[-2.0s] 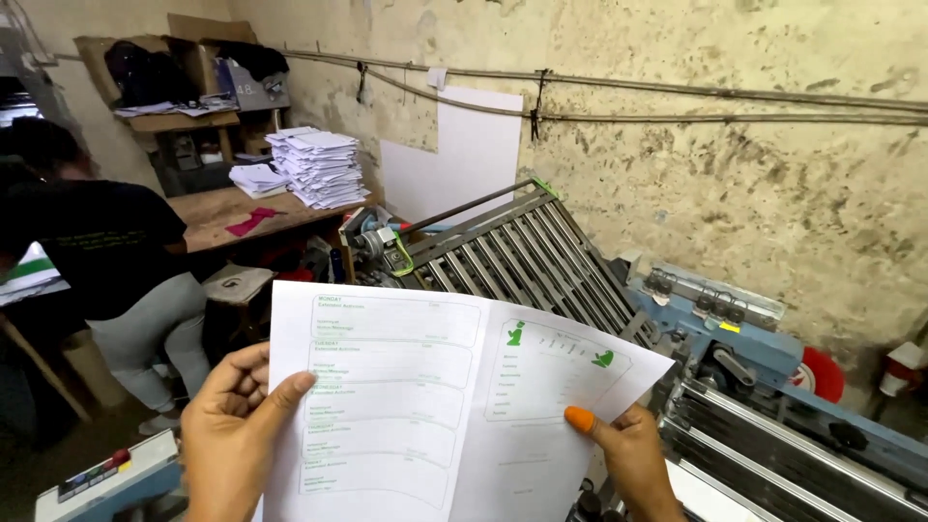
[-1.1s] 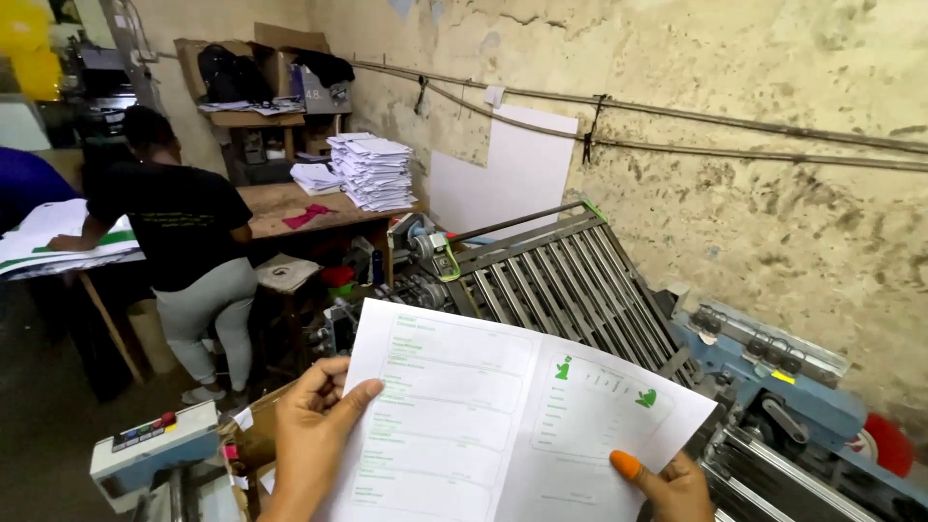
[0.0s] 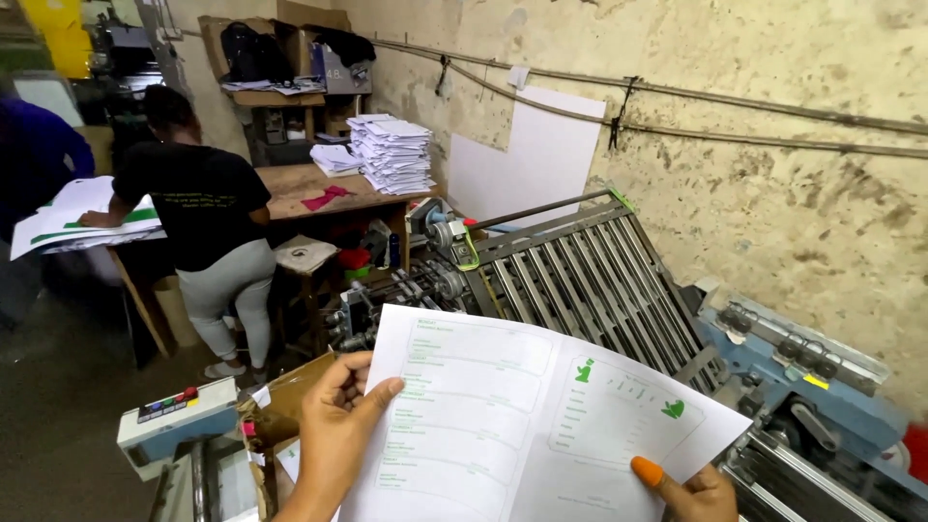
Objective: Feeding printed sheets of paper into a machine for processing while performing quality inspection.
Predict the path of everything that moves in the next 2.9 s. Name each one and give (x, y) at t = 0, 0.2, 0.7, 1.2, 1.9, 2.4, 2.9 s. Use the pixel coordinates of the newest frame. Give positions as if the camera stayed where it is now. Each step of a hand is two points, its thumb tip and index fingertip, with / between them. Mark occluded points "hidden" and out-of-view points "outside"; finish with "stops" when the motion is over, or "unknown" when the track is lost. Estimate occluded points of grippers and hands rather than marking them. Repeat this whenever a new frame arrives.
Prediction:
folded white sheet with green print: (534, 432) (525, 436) (499, 436) (542, 466) (435, 483) (422, 484) (423, 471)
left hand: (400, 383)/(389, 359) (394, 384)/(378, 359) (376, 382)/(354, 360) (417, 416)/(377, 364) (367, 468)/(374, 455) (349, 474)/(353, 451) (354, 467)/(358, 442)
right hand: (637, 463)/(654, 445) (633, 466)/(644, 444) (621, 471)/(627, 443) (595, 476)/(598, 448) (515, 476)/(531, 437) (502, 484)/(502, 478) (493, 495)/(486, 492)

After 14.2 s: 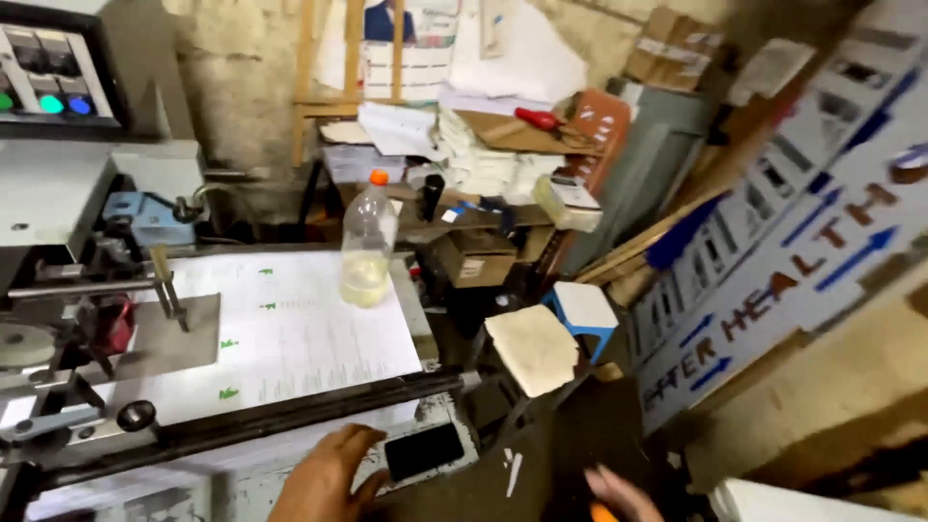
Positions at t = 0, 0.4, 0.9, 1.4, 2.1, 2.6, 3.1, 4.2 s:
clear plastic bottle with orange cap: (368, 244) (368, 244) (367, 232) (447, 220) (425, 248) (430, 238) stops
left hand: (385, 473)/(386, 433) (400, 370)/(389, 348) (402, 342)/(386, 324) (413, 329)/(393, 315) (423, 321)/(397, 313) (437, 325)/(396, 313) (443, 324)/(414, 309) (432, 345)/(411, 310)
right hand: (605, 500)/(590, 440) (457, 275)/(454, 249) (354, 187)/(356, 182) (445, 190)/(448, 188) (422, 234)/(420, 205) (399, 293)/(412, 284) (393, 299)/(408, 291) (420, 288)/(409, 270)

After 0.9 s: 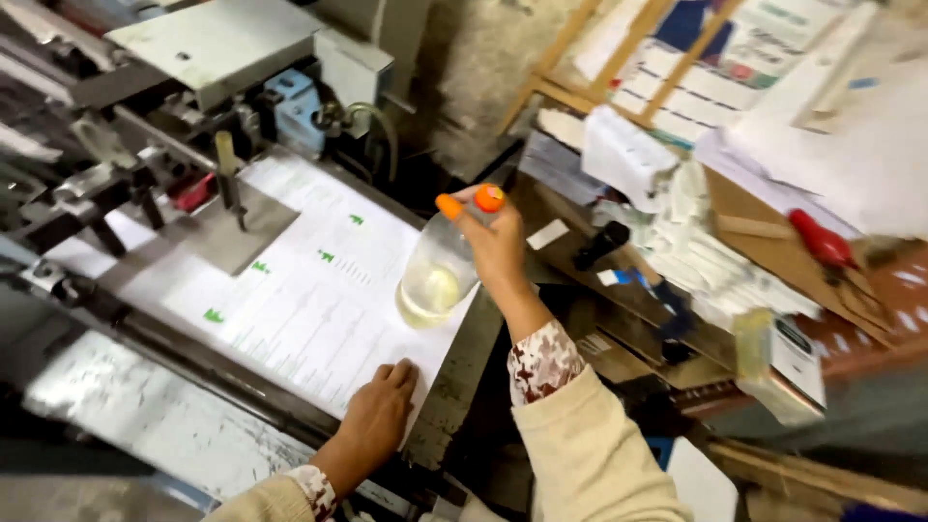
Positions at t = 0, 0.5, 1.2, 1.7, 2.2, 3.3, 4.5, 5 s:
clear plastic bottle with orange cap: (445, 264) (558, 314) (513, 322) (522, 319) stops
large flat sheet with green print: (297, 283) (297, 283) (297, 283) (311, 294) (309, 293) (315, 300) (302, 303) (310, 304)
left hand: (410, 403)/(412, 368) (427, 402)/(422, 367) (443, 404)/(426, 370) (455, 420)/(422, 371) (461, 428)/(446, 381) (436, 435)/(444, 379) (458, 424)/(447, 360) (438, 417)/(439, 361)
right hand: (454, 206)/(463, 201) (578, 281)/(586, 281) (519, 306)/(545, 269) (452, 345)/(473, 347) (444, 345)/(465, 350) (463, 368)/(467, 337) (469, 289)/(456, 247) (574, 275)/(528, 248)

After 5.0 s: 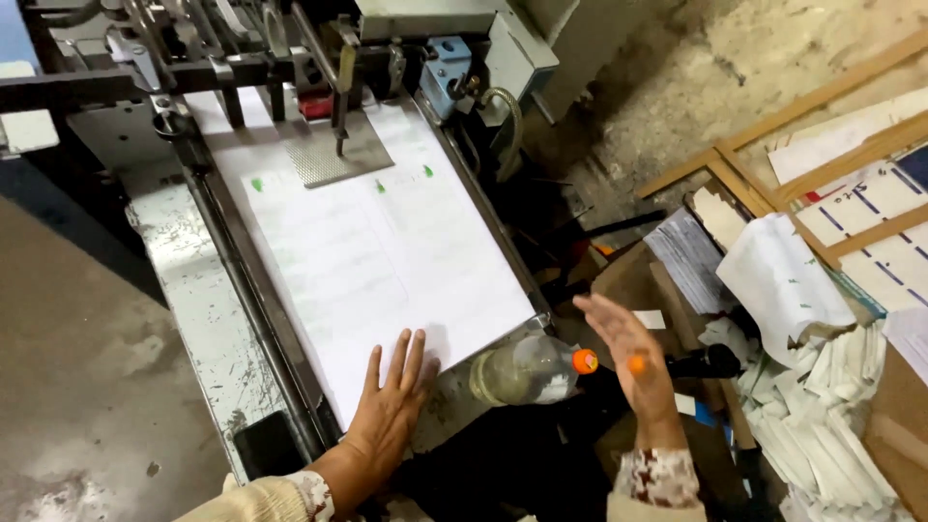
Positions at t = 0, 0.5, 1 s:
clear plastic bottle with orange cap: (528, 371) (555, 408) (506, 322)
right hand: (623, 350)/(590, 297) (595, 375)/(611, 375) (561, 246)/(595, 225)

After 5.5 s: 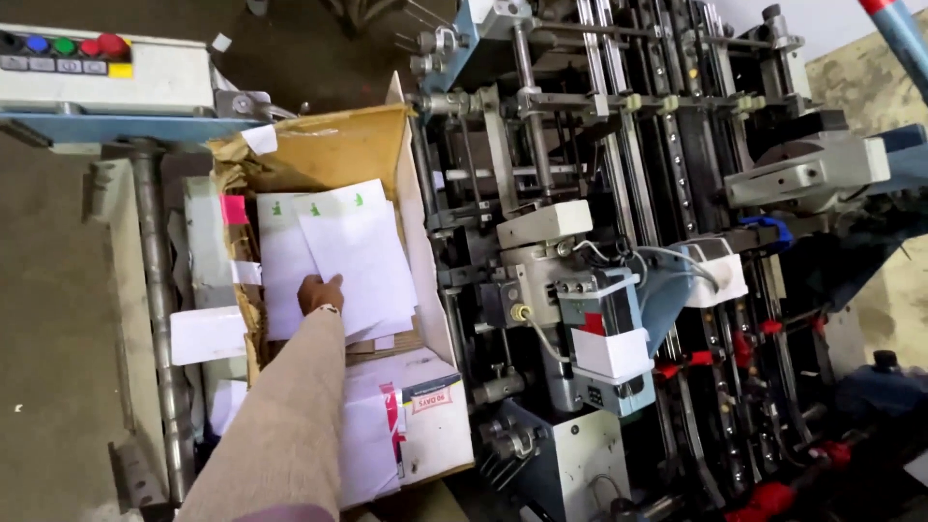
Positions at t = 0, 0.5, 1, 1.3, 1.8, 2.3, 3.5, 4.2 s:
folded white sheet with green print: (357, 258) (342, 280) outside outside outside outside hidden outside
left hand: (337, 279)/(330, 288) (294, 311)/(286, 270) outside outside outside unknown

